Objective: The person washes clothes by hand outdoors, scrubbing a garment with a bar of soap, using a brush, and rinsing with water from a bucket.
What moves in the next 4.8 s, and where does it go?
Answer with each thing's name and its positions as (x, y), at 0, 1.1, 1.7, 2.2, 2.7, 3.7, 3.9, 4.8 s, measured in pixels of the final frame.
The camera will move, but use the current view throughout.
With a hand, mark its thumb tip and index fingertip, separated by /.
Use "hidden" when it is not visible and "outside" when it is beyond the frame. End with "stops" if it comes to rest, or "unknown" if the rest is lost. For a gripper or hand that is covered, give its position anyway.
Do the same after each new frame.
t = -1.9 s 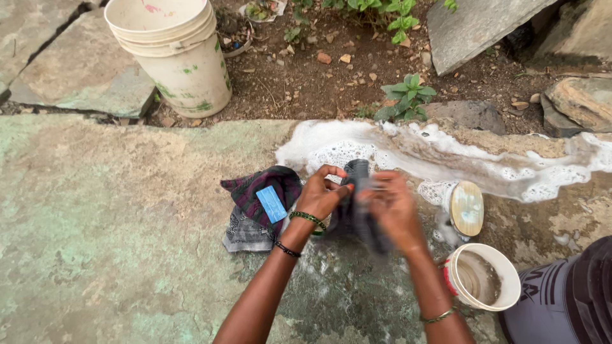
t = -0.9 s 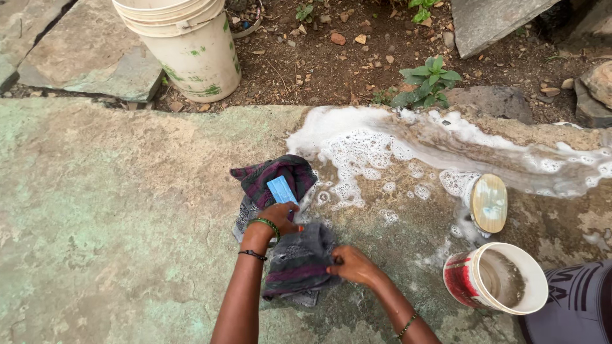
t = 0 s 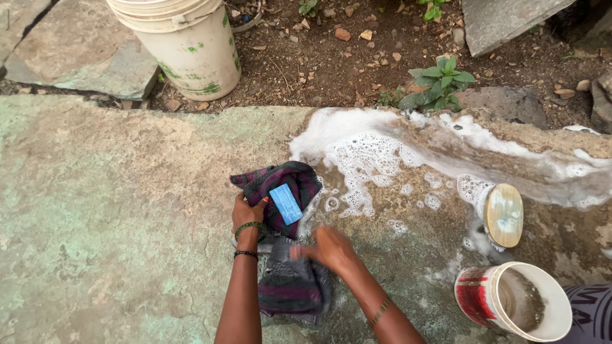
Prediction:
grey patterned cloth with purple stripes: (279, 196) (326, 167) (458, 131) (454, 165) (501, 91) (419, 203) (415, 205) (411, 199)
blue soap bar: (285, 204) (363, 163) (580, 183) outside outside (494, 229) (454, 225) (419, 196)
small red and white bucket: (513, 301) (513, 301) (513, 301) (513, 301) (513, 301) (513, 301) (513, 301) (456, 311)
left hand: (266, 202)/(244, 196) (351, 192)/(316, 134) (423, 213)/(400, 181) (342, 60)/(337, 56) (397, 91)/(405, 99) (372, 274)/(376, 266) (389, 278)/(392, 261) (395, 260)/(397, 245)
right hand: (291, 253)/(309, 239) (343, 146)/(342, 125) (576, 67)/(565, 66) outside (590, 172)/(581, 171) (482, 241)/(488, 216) (459, 222)/(480, 199) (426, 284)/(412, 269)

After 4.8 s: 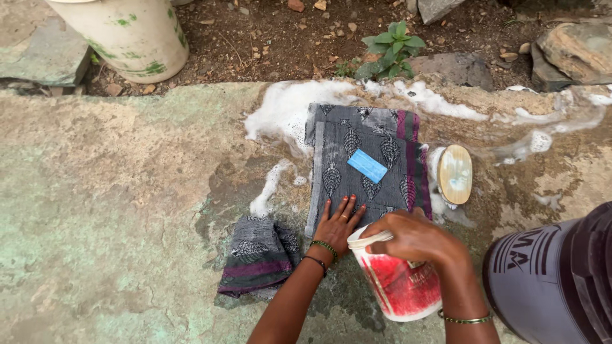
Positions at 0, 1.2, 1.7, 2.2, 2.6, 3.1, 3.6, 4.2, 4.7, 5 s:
blue soap bar: (367, 165) (355, 154) (348, 151) (337, 196) (328, 155) (324, 163) (335, 186) (395, 178) (402, 196) (344, 163)
small red and white bucket: (402, 272) (481, 230) stops
left hand: (353, 230)/(355, 216) (308, 209)/(307, 189) (299, 216)/(300, 185) (298, 215)/(295, 186) (297, 213)/(297, 186) (297, 213)/(296, 189) (299, 201)/(293, 189) (312, 201)/(306, 188) (316, 203)/(315, 187) (316, 206)/(315, 189)
right hand: (376, 250)/(365, 237) (347, 171)/(349, 151) (336, 168)/(337, 159) (327, 154)/(328, 133) (322, 166)/(318, 148) (323, 175)/(321, 161) (337, 191)/(335, 180) (386, 177)/(399, 168) (381, 197)/(401, 185) (347, 171)/(346, 158)

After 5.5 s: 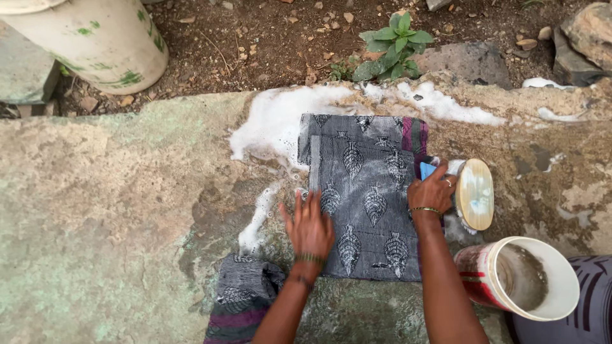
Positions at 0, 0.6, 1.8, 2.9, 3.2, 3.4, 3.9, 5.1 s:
grey patterned cloth with purple stripes: (364, 198) (368, 196) (360, 213) stops
blue soap bar: (427, 171) (433, 168) (411, 189) (411, 189) (405, 184) (341, 225) (336, 214) (292, 186)
left hand: (327, 214)/(315, 190) (321, 169)/(307, 169) (363, 279)/(357, 245) (357, 279)/(351, 247) (357, 279)/(350, 252) (357, 280)/(346, 260) stops
right hand: (417, 180)/(445, 161) (428, 176)/(438, 175) (524, 242)/(519, 241) (378, 200)/(390, 182) (377, 194)/(395, 171) (347, 224)/(340, 203) (330, 219)/(328, 195) (295, 193)/(288, 178)

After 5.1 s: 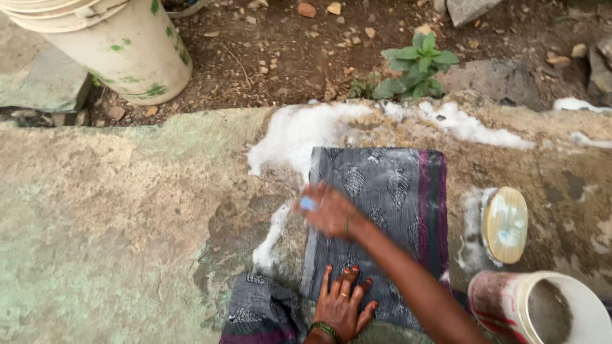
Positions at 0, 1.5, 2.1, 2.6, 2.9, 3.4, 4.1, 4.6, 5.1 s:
grey patterned cloth with purple stripes: (376, 234) (379, 227) (378, 235) (400, 224) (393, 217) (389, 218) (392, 209) (383, 230) (382, 227)
blue soap bar: (308, 204) (476, 266) stops
oval wooden scrub brush: (506, 225) (506, 225) (506, 225) (506, 225) (506, 225) (506, 225) (506, 225) (522, 226) (504, 211)
left hand: (373, 306)/(366, 280) (329, 237)/(309, 221) (333, 240)/(319, 243) (326, 176)/(301, 162) (341, 263)/(321, 242) (340, 279)/(323, 271) (320, 246)/(319, 247) (315, 285)/(303, 270) (308, 288)/(303, 266)
right hand: (312, 211)/(304, 195) (412, 244)/(454, 232) (425, 259)/(456, 256) (470, 201)/(503, 186) (440, 268)/(449, 256) (436, 274)/(464, 277) (459, 256)/(476, 242) (467, 222)/(513, 205) (474, 203)/(524, 200)

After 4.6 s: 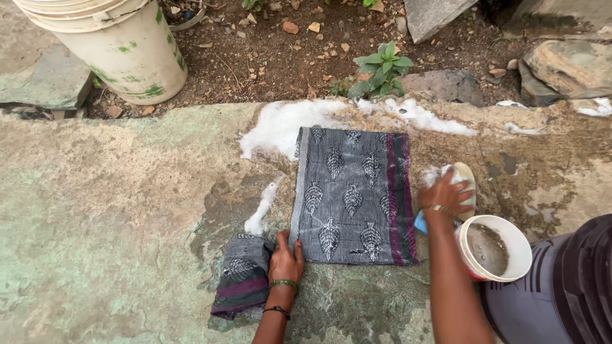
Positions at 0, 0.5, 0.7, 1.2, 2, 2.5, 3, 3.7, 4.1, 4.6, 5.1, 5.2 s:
oval wooden scrub brush: (462, 189) (450, 181) (433, 162) (336, 174) (302, 233) (308, 230) (305, 236) (386, 238) (402, 247) (407, 247) (388, 171) (385, 168)
left hand: (296, 241)/(286, 229) (289, 244)/(285, 226) (289, 244)/(285, 226) (287, 246)/(286, 230) (279, 247)/(280, 237) (282, 247)/(283, 239) (283, 247)/(283, 240) (291, 247)/(288, 235) (290, 247)/(287, 233) (295, 243)/(294, 234) (324, 221)/(314, 202) (322, 221)/(313, 202)
right hand: (420, 188)/(454, 172) (426, 175)/(464, 170) (405, 171)/(442, 156) (325, 204)/(323, 175) (304, 250)/(290, 218) (309, 248)/(294, 217) (308, 252)/(291, 220) (360, 239)/(382, 221) (370, 251)/(393, 233) (376, 247)/(397, 231) (365, 184)/(386, 159) (363, 184)/(388, 158)

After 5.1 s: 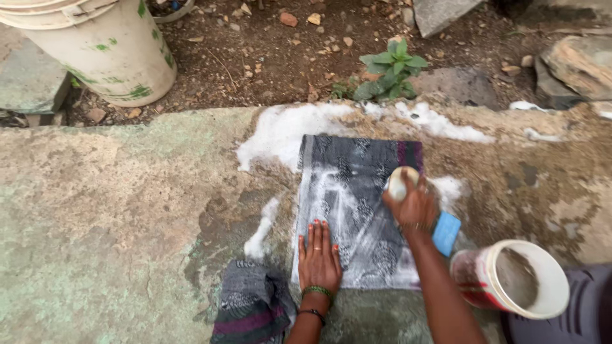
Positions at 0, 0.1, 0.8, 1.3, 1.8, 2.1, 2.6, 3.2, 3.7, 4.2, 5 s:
oval wooden scrub brush: (404, 187) (401, 183) (334, 217) (315, 147) (383, 176) (400, 190) (419, 159) (422, 182) (411, 256) (402, 240) (355, 241)
left hand: (336, 244)/(325, 222) (334, 244)/(323, 222) (317, 242)/(309, 226) (318, 242)/(309, 222) (326, 244)/(317, 223) (329, 238)/(320, 221) stops
right hand: (379, 202)/(402, 175) (376, 201)/(404, 173) (329, 236)/(322, 201) (303, 169)/(308, 139) (369, 191)/(384, 163) (381, 199)/(400, 173) (398, 165)/(421, 142) (398, 187)/(422, 166) (388, 255)/(415, 236) (380, 240)/(405, 220) (343, 248)/(353, 220)

